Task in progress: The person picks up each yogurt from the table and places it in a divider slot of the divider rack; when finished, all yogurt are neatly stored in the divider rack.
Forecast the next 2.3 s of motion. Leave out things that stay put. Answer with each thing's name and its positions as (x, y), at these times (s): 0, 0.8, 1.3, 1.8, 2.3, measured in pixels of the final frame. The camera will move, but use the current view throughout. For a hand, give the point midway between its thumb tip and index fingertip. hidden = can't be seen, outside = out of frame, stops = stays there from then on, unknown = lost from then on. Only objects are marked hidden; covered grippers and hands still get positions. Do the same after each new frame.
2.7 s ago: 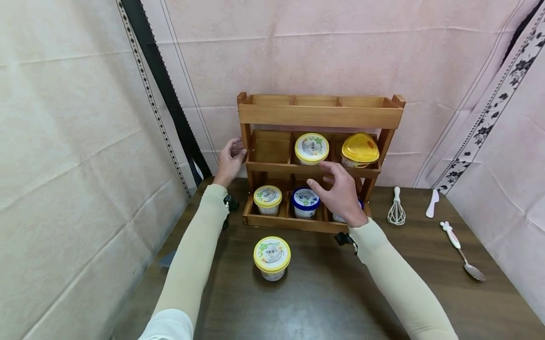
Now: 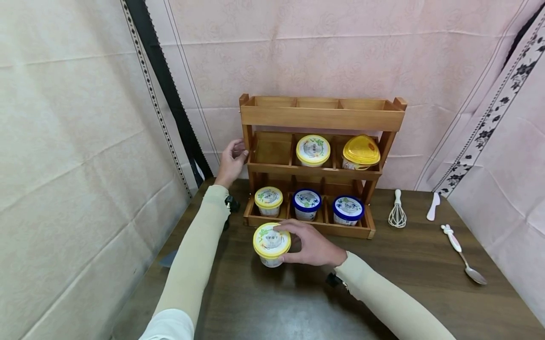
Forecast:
yogurt cup with yellow-rimmed lid: (272, 244) (268, 203) (269, 175) (272, 153) (270, 145)
right hand: (273, 245) (269, 204) (271, 179) (272, 159) (270, 149)

